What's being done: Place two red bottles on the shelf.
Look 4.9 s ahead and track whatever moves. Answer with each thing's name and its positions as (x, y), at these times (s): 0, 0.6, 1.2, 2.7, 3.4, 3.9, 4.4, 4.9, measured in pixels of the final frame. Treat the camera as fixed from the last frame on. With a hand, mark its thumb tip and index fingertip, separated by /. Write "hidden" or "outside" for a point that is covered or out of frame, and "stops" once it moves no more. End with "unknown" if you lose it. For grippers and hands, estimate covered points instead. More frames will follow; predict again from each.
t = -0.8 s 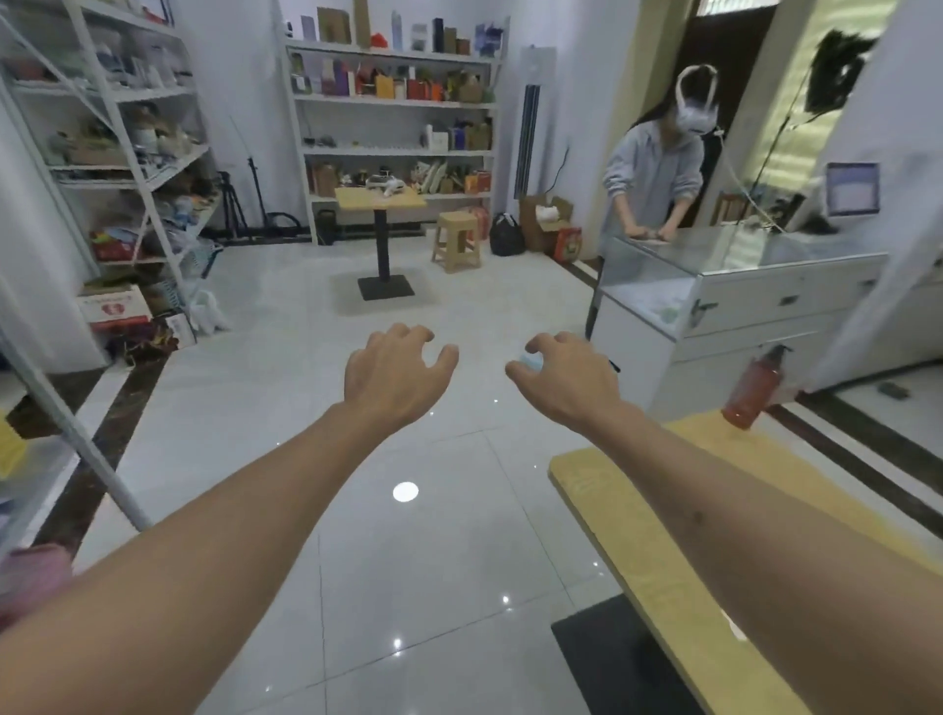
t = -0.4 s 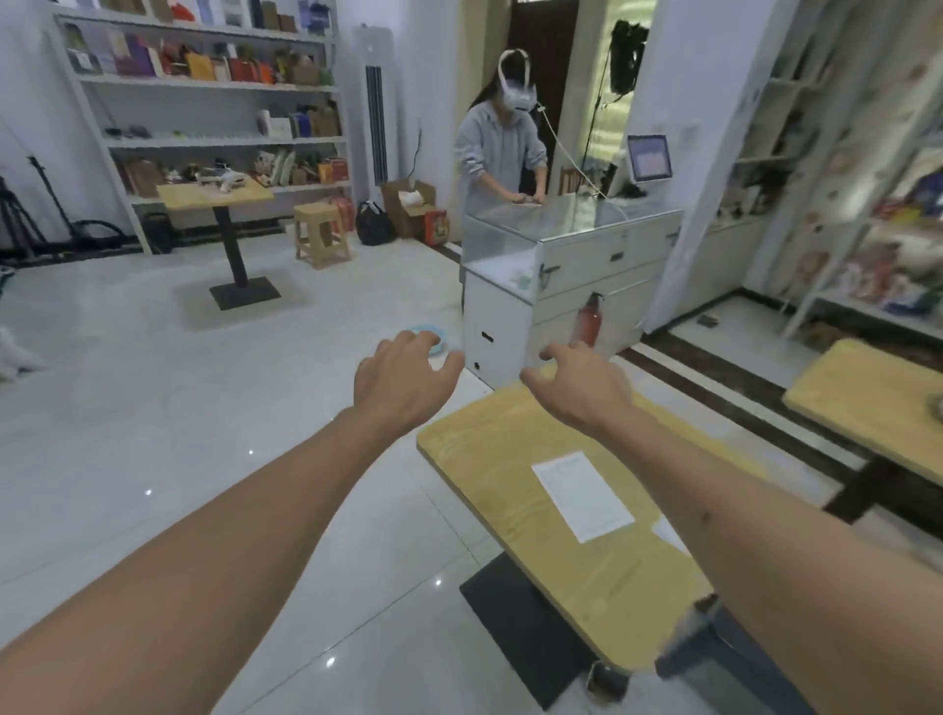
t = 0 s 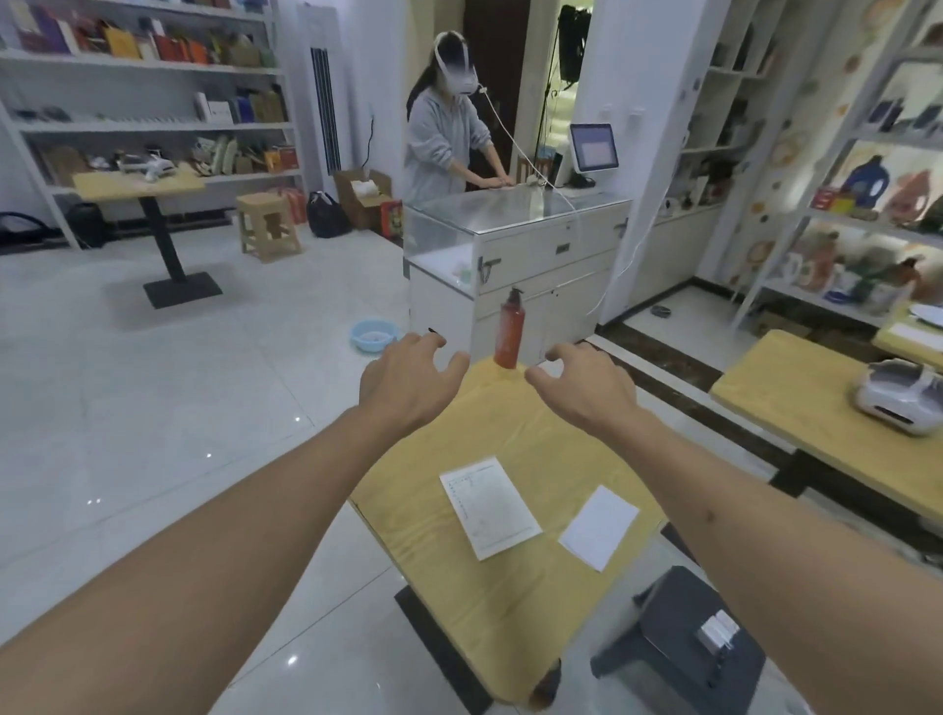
red pump bottle: (508, 332) (508, 332) (508, 332) (504, 319) (390, 300) (29, 281) hidden hidden
left hand: (461, 348)/(442, 336) (487, 323)/(472, 318) (499, 311)/(487, 307) (521, 285)/(505, 284) (399, 243)/(399, 235) (35, 252)/outside unknown
right hand: (531, 365)/(545, 356) (540, 333)/(552, 332) (530, 314)/(543, 313) (507, 296)/(512, 300) (400, 310)/(393, 292) (49, 299)/(26, 260) unknown

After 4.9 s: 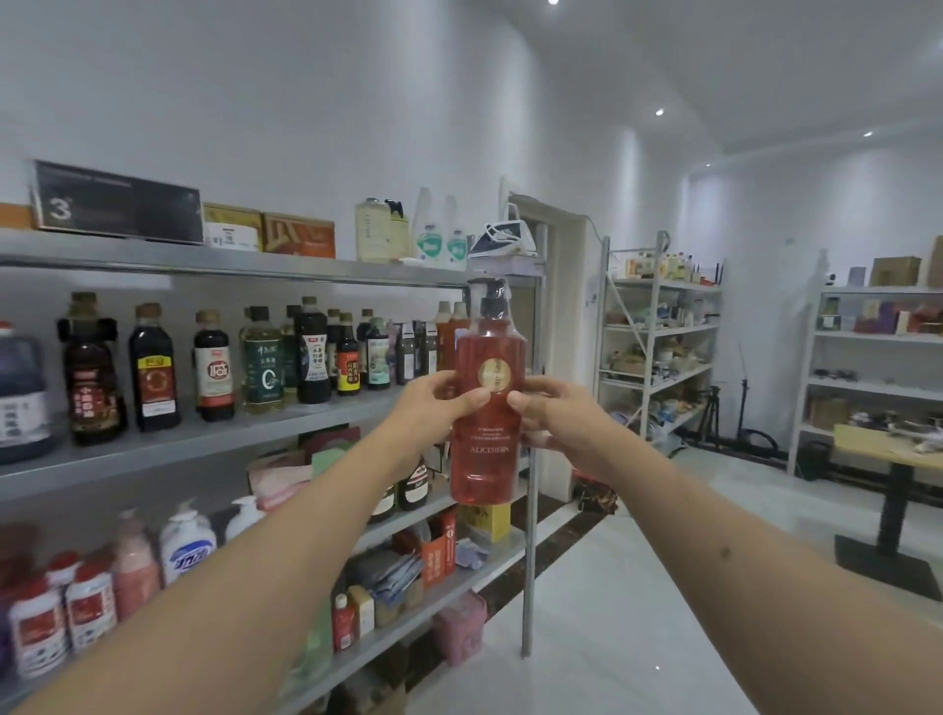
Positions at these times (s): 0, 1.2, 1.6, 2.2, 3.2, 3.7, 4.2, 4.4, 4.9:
red pump bottle: (488, 405) (464, 361) (490, 352) (496, 337) (494, 337) (492, 342) stops
left hand: (489, 392)/(480, 378) (464, 351)/(458, 345) (491, 344)/(486, 340) (498, 331)/(492, 328) (495, 331)/(489, 331) (493, 334)/(488, 335) (487, 336)/(480, 340) stops
right hand: (508, 399)/(509, 388) (474, 355)/(478, 349) (501, 346)/(499, 341) (504, 334)/(500, 331) (500, 335)/(496, 331) (498, 340)/(493, 336) (493, 341)/(488, 338) (493, 341)/(488, 339) (496, 339)/(496, 334)

